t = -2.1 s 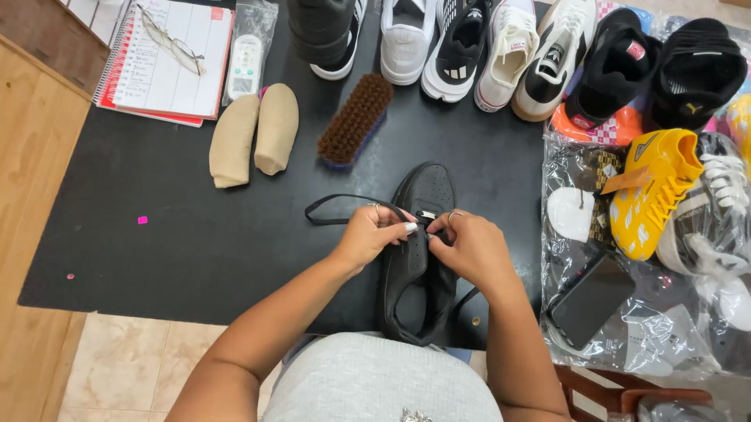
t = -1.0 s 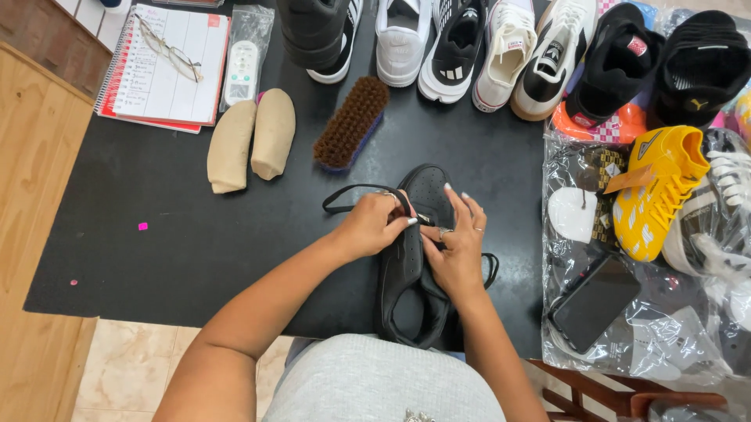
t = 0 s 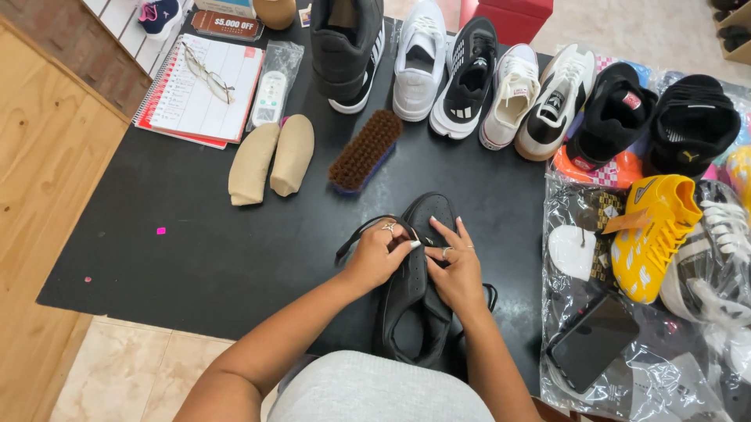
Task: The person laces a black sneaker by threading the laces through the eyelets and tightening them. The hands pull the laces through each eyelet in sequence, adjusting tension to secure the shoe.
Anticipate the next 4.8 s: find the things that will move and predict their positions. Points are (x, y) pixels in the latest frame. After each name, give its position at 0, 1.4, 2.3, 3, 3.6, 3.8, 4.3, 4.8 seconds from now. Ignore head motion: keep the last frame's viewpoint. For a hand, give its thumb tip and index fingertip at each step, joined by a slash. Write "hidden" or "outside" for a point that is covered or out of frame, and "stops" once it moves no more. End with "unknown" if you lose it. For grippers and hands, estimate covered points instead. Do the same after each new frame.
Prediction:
black shoelace: (381, 218) (384, 257) (468, 294) (424, 251) stops
left hand: (414, 243)/(412, 240) (421, 292)/(405, 272) (423, 293)/(390, 286) (382, 228)/(378, 219) (391, 230)/(398, 229) (387, 238)/(395, 239) (383, 239)/(395, 243) (382, 243)/(384, 254)
right hand: (421, 257)/(419, 249) (436, 267)/(436, 264) (562, 382)/(558, 385) (502, 310)/(493, 310) (469, 295)/(467, 286) (461, 286)/(467, 288) (458, 282)/(459, 277) (459, 281)/(462, 277)

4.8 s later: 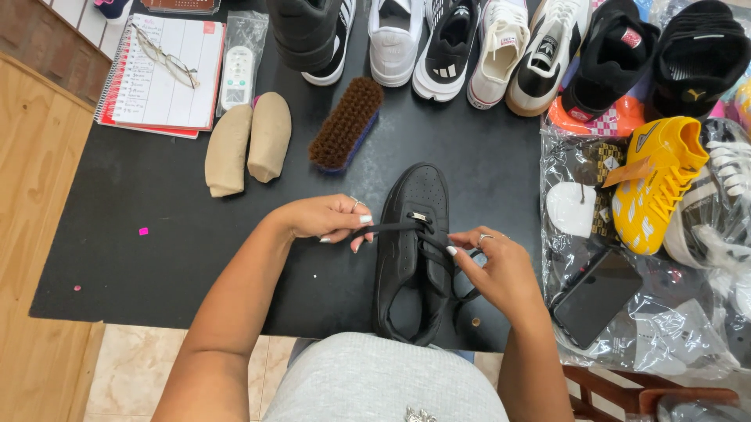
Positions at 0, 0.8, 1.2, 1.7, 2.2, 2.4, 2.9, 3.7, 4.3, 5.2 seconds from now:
black shoelace: (415, 227) (426, 240) (450, 267) (438, 244) (434, 248) (448, 256) (464, 261) (470, 260) (455, 270) (457, 248)
left hand: (371, 220)/(374, 232) (421, 231)/(401, 213) (421, 240)/(407, 218) (416, 237)/(414, 218) (409, 239)/(417, 220) (407, 236)/(416, 216) (408, 233)/(418, 215) (407, 239)/(400, 231) (416, 267)/(409, 256) (429, 262)/(425, 264)
right hand: (453, 252)/(456, 248) (438, 251)/(446, 252) (442, 245)/(447, 246) (444, 243)/(457, 246) (452, 262)/(467, 269) (484, 284)/(498, 290) (548, 311)/(555, 318) (612, 322)/(613, 338) (480, 325)/(471, 319) (523, 272)/(523, 300)

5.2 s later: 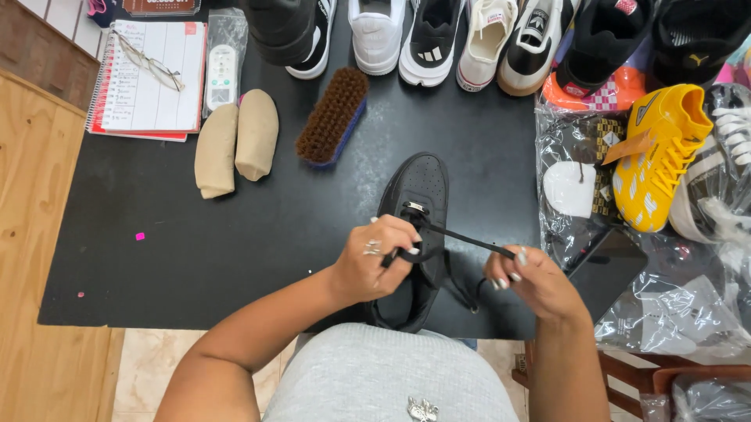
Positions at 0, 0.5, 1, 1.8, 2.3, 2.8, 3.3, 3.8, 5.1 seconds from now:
black shoelace: (446, 232) (417, 224) (418, 226) (441, 231) (445, 231) (435, 215) (436, 213) (432, 211) (427, 211)
left hand: (415, 248)/(411, 250) (201, 162)/(196, 170) (236, 219)/(203, 217) (416, 225)/(410, 223) (413, 229)/(405, 231) (419, 227)/(422, 228) stops
right hand: (516, 253)/(518, 282) (741, 326)/(741, 330) outside (459, 250)/(453, 244) (449, 241)/(443, 237) (462, 242)/(456, 239) (457, 229)/(449, 226) (449, 217)/(446, 216) (437, 217)/(437, 219)

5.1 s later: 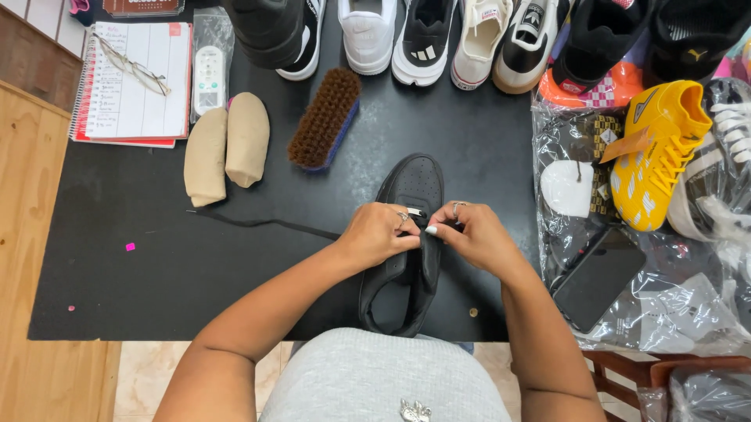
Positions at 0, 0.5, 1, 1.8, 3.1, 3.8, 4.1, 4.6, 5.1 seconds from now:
black leather sneaker: (405, 249) (405, 249) (404, 248) (407, 251) (406, 250) (397, 245) (397, 248) (390, 245) (390, 245)
black shoelace: (422, 222) (422, 222) (426, 227) (430, 242) (429, 240) (428, 242) (418, 253) (400, 229) (399, 223)
left hand: (421, 238)/(419, 236) (421, 235)/(418, 237) (418, 240)/(414, 238) (422, 241)/(420, 237) (415, 273)/(410, 246) (421, 284)/(409, 288) (378, 337)/(364, 353) (343, 267)/(353, 269) (371, 292)/(348, 277)
right hand: (432, 227)/(433, 229) (432, 229)/(432, 233) (439, 247)/(429, 239) (431, 260)/(431, 238) (428, 262)/(438, 225) (429, 262)/(444, 220) (436, 269)/(455, 223) (460, 203)/(440, 247) (447, 214)/(444, 212)

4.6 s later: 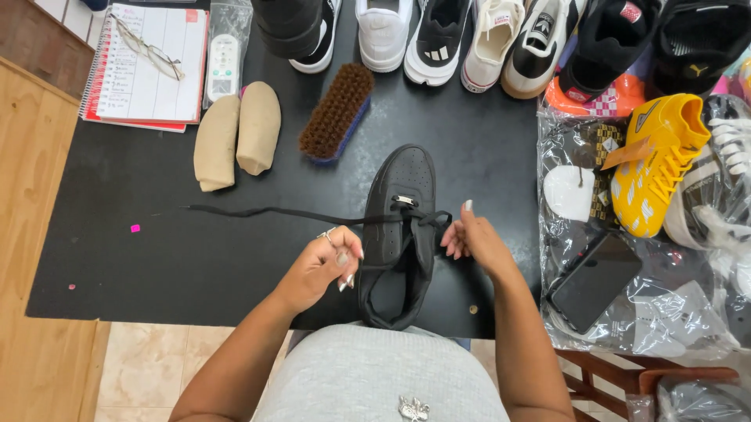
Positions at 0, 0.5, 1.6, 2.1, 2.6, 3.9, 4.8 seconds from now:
black shoelace: (408, 220) (405, 216) (404, 220) (398, 218) (385, 224) stops
left hand: (350, 255)/(359, 258) (376, 282)/(354, 266) (380, 288)/(350, 299) (399, 274)/(364, 292) (266, 272)/(236, 294) (325, 264)/(309, 280) (357, 274)/(362, 224)
right hand: (464, 201)/(442, 244) (452, 210)/(449, 208) (415, 238)/(444, 229) (403, 243)/(423, 230) (409, 237)/(421, 227) (408, 239)/(405, 203) (422, 269)/(423, 220)

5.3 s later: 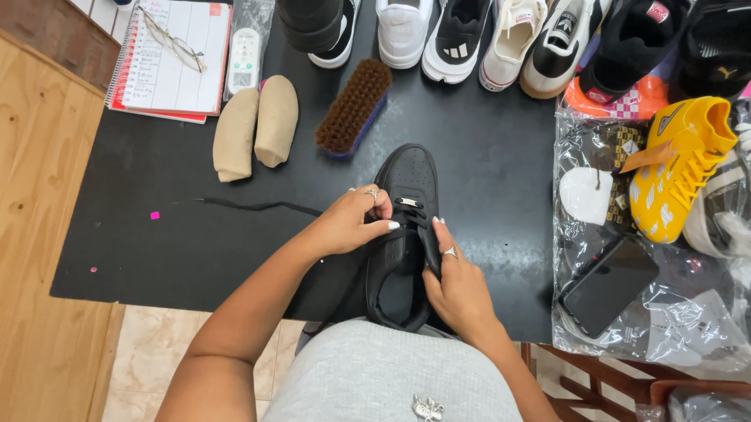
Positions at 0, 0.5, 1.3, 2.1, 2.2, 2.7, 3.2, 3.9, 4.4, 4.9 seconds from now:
black shoelace: (405, 219) (401, 218) (401, 219) (397, 222) (397, 222) (394, 219) (384, 231) (399, 218) (347, 214) (300, 229)
left hand: (394, 229)/(386, 220) (398, 237)/(376, 243) (391, 239)/(373, 248) (393, 242)/(376, 245) (399, 248)/(374, 243) (383, 219)/(378, 234) (362, 241)/(344, 246) (388, 226)/(379, 234) (210, 210)/(214, 247) (3, 241)/(35, 276)
right hand: (432, 270)/(435, 219) (424, 272)/(425, 220) (421, 270)/(428, 222) (422, 225)/(422, 222) (420, 225)/(420, 223) (409, 237)/(415, 218) (423, 245)/(431, 243) (428, 248)/(420, 253) (443, 250)/(419, 220) (453, 253)/(428, 229)

